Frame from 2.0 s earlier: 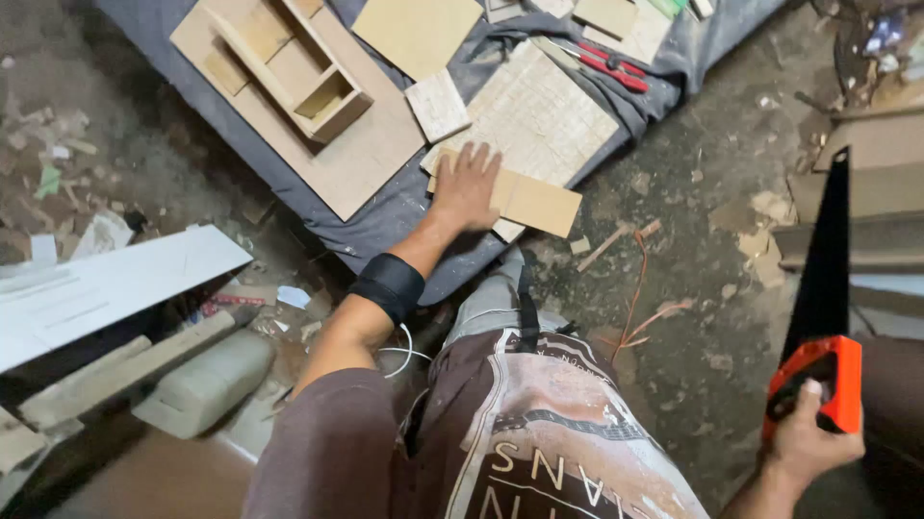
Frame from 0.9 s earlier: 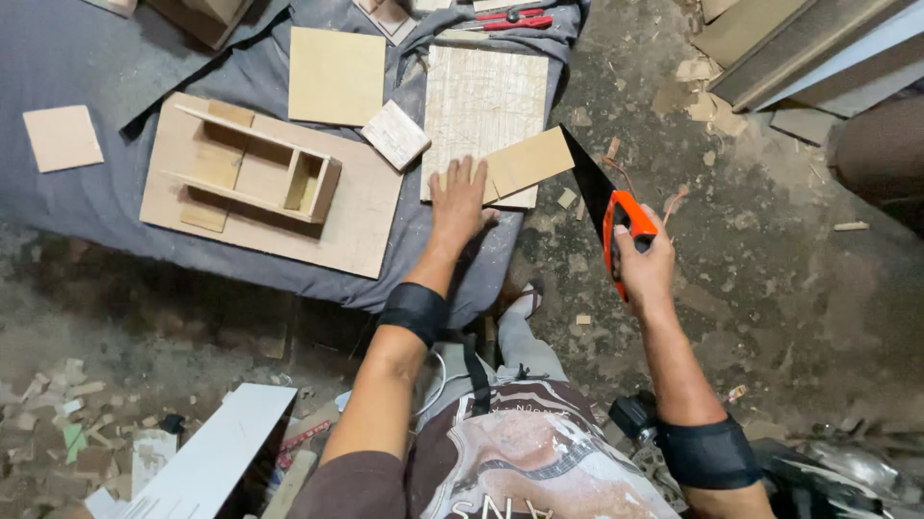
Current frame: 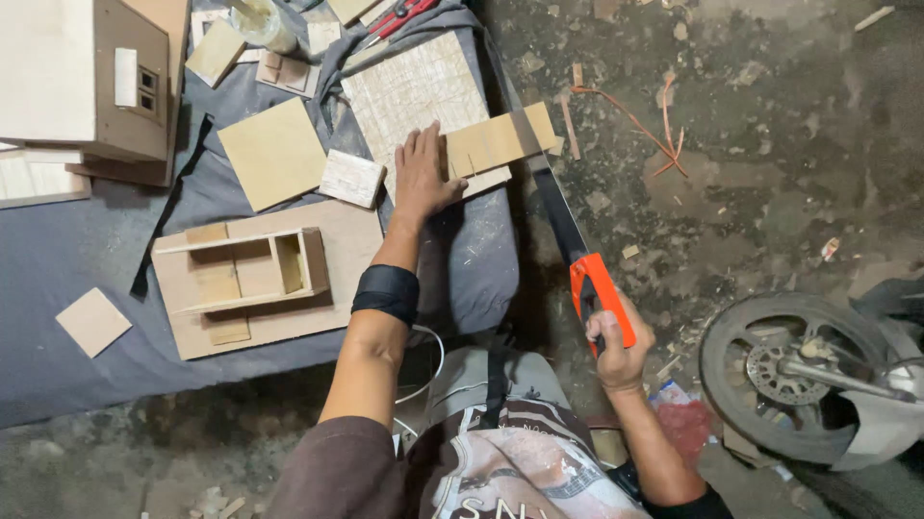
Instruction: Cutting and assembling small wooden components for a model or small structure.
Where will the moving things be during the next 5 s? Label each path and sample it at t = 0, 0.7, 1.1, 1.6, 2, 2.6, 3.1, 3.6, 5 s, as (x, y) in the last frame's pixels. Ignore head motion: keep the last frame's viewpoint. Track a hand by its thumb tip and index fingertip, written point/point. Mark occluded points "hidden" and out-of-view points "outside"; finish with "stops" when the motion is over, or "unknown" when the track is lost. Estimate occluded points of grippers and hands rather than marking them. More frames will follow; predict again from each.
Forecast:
hand saw with orange handle: (575, 248) (612, 296) (615, 261) (579, 205) (533, 202) (518, 235) (565, 226) (572, 215) (535, 175)
tan plywood strip with pencil marks: (488, 144) (469, 141) (477, 139) (496, 120) (505, 121) (508, 121) (510, 119) (508, 113) (520, 144)
large whitish wood-grain board: (422, 115) (422, 115) (422, 115) (422, 115) (422, 115) (422, 115) (414, 124) (412, 123) (419, 143)
left hand: (465, 187)/(436, 123) (468, 167)/(466, 165) (455, 139)/(480, 107) (473, 152)/(457, 93) (478, 119)/(469, 100) (476, 102)/(465, 104) (489, 119)/(465, 97) (461, 55)/(441, 44) (486, 105)/(470, 71)
right hand: (610, 312)/(604, 282) (644, 371)/(639, 340) (645, 331)/(644, 308) (611, 270)/(613, 240) (555, 256)/(557, 229) (525, 288)/(533, 259) (575, 285)/(584, 257) (583, 269)/(589, 246) (570, 137)/(563, 146)

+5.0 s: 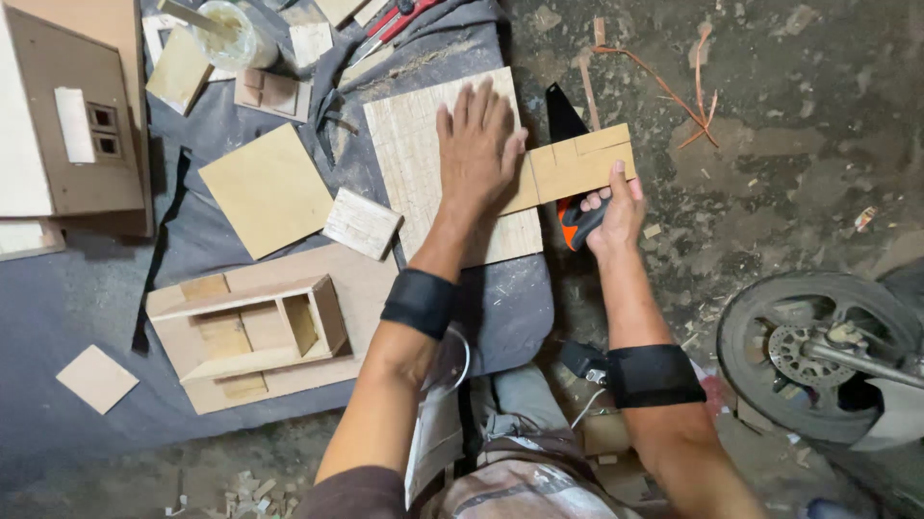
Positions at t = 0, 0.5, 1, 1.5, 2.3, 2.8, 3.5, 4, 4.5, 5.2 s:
hand saw with orange handle: (575, 205) (578, 203) (687, 228) (575, 302) (563, 317) (564, 327) (569, 315) (560, 274) (560, 275) (566, 300)
left hand: (522, 137)/(502, 97) (536, 205)/(517, 141) (524, 167)/(520, 156) (522, 147)/(511, 153) (523, 147)/(511, 150) (522, 146)/(510, 145) (523, 147)/(509, 147) (514, 143)/(506, 146) (524, 148)/(509, 146) (522, 150)/(510, 146)
right hand: (618, 163)/(609, 171) (619, 156)/(611, 166) (687, 282)/(715, 249) (584, 367)/(601, 329) (569, 377)/(585, 341) (574, 391)/(587, 360) (580, 379)/(595, 345) (566, 334)/(582, 298) (568, 335)/(582, 300) (578, 363)/(592, 328)

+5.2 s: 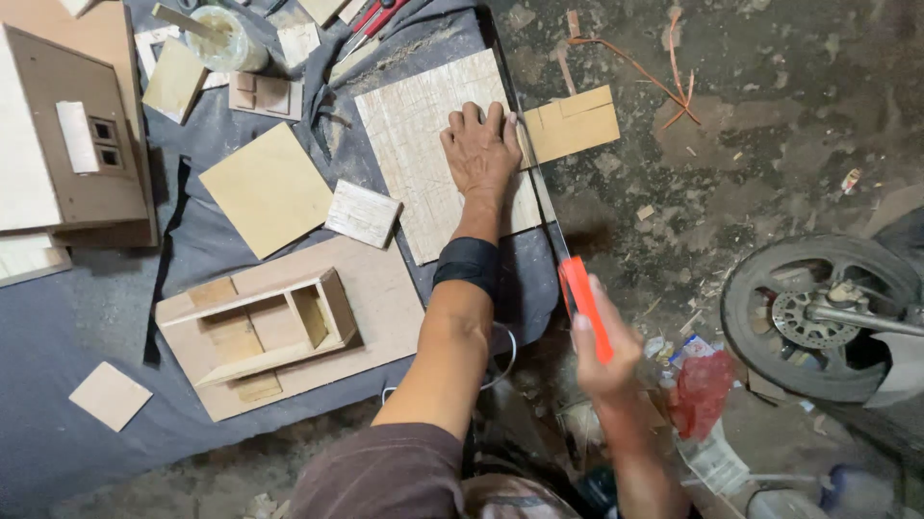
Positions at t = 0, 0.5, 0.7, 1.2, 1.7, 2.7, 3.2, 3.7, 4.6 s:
hand saw with orange handle: (567, 255) (556, 201) (576, 275) (573, 260) (557, 215) (541, 168) (552, 206) (559, 234) (543, 177)
right hand: (586, 315)/(595, 279) (570, 264)/(583, 230) (592, 344)/(605, 306) (591, 328)/(588, 295) (569, 271)/(571, 244) (548, 223)/(549, 194) (564, 267)/(563, 237) (570, 299)/(571, 268) (551, 226)/(552, 194)

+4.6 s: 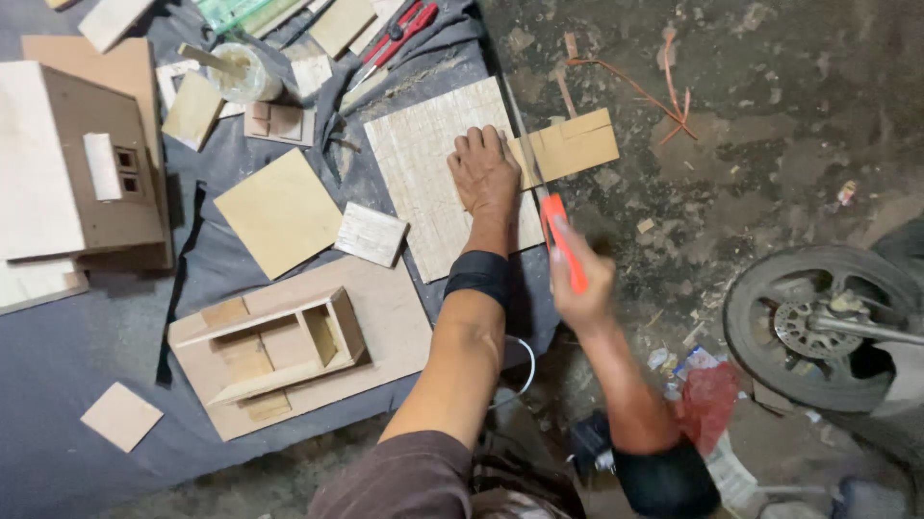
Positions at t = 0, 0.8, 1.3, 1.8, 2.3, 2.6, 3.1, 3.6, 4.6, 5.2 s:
hand saw with orange handle: (549, 199) (553, 217) (549, 201) (542, 183) (538, 178) (583, 292) (581, 290) (571, 269) (564, 248) (545, 181)
right hand: (557, 245)/(558, 215) (561, 270)/(562, 247) (559, 257)/(558, 234) (548, 230)/(549, 206) (549, 240)/(552, 214) (599, 355)/(598, 322) (592, 341)/(591, 307) (583, 328)/(582, 298) (575, 302)/(575, 275) (551, 226)/(553, 199)

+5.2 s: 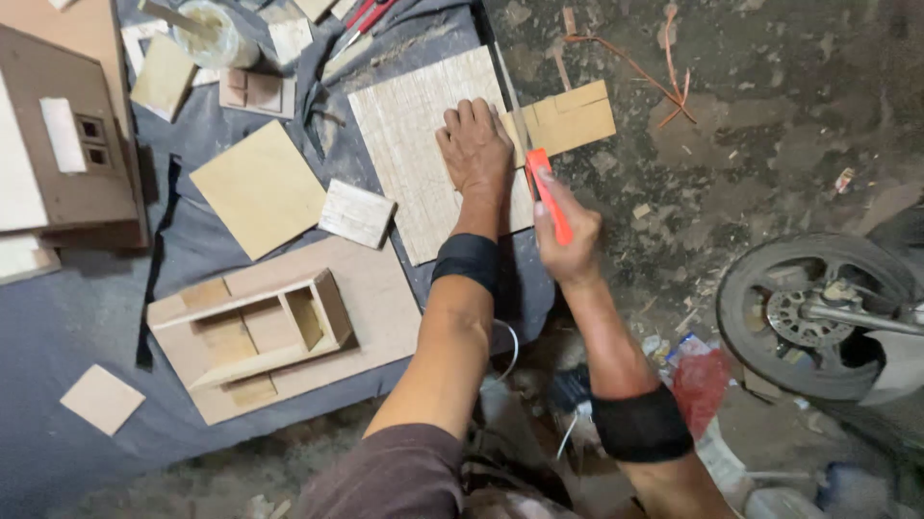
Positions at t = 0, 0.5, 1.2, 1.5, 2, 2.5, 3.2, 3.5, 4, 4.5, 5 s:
hand saw with orange handle: (536, 156) (532, 156) (574, 292) (544, 191) (547, 207) (550, 224) (573, 279) (556, 224) (563, 233) (548, 191) (545, 191)
left hand: (492, 111)/(485, 117) (492, 112)/(484, 117) (494, 112)/(486, 118) (492, 114)/(485, 118) (495, 115)/(488, 118) (496, 114)/(487, 119) (494, 114)/(486, 117) (492, 115)/(483, 119) (491, 112)/(483, 117) (499, 115)/(492, 118) (502, 129)/(495, 119)
right hand: (541, 203)/(543, 174) (539, 220)/(540, 190) (588, 355)/(589, 322) (549, 246)/(551, 212) (554, 264)/(558, 234) (557, 283)/(561, 253) (579, 327)/(581, 294) (566, 285)/(570, 251) (577, 292)/(580, 255) (552, 246)/(556, 214) (553, 249)/(560, 206)

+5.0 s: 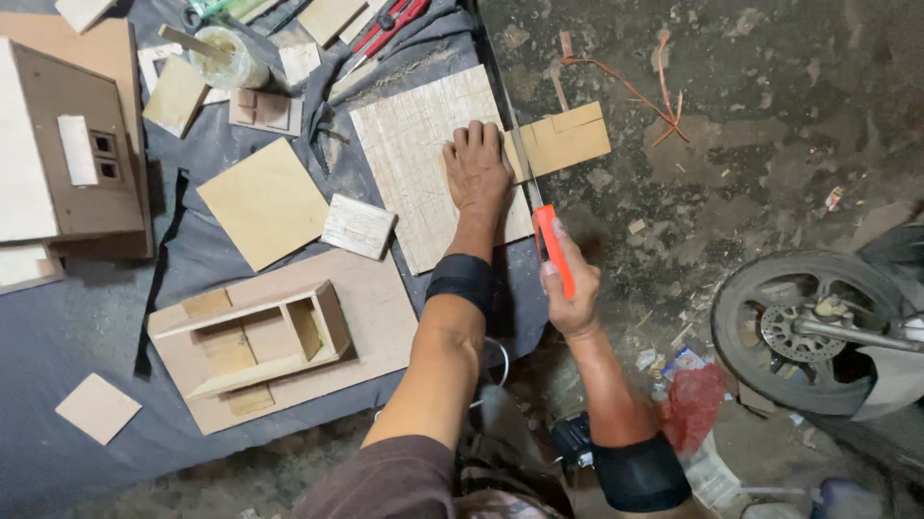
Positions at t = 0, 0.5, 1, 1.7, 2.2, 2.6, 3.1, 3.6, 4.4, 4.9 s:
hand saw with orange handle: (541, 208) (544, 213) (544, 210) (568, 289) (560, 268) (569, 295) (561, 275) (552, 234) (564, 282) (567, 265)
right hand: (549, 263)/(556, 223) (554, 264)/(559, 231) (554, 261)/(558, 223) (588, 351)/(590, 312) (574, 324)/(579, 288) (586, 353)/(588, 319) (576, 329)/(582, 294) (565, 289)/(569, 255) (571, 321)/(575, 285) (582, 318)/(581, 280)

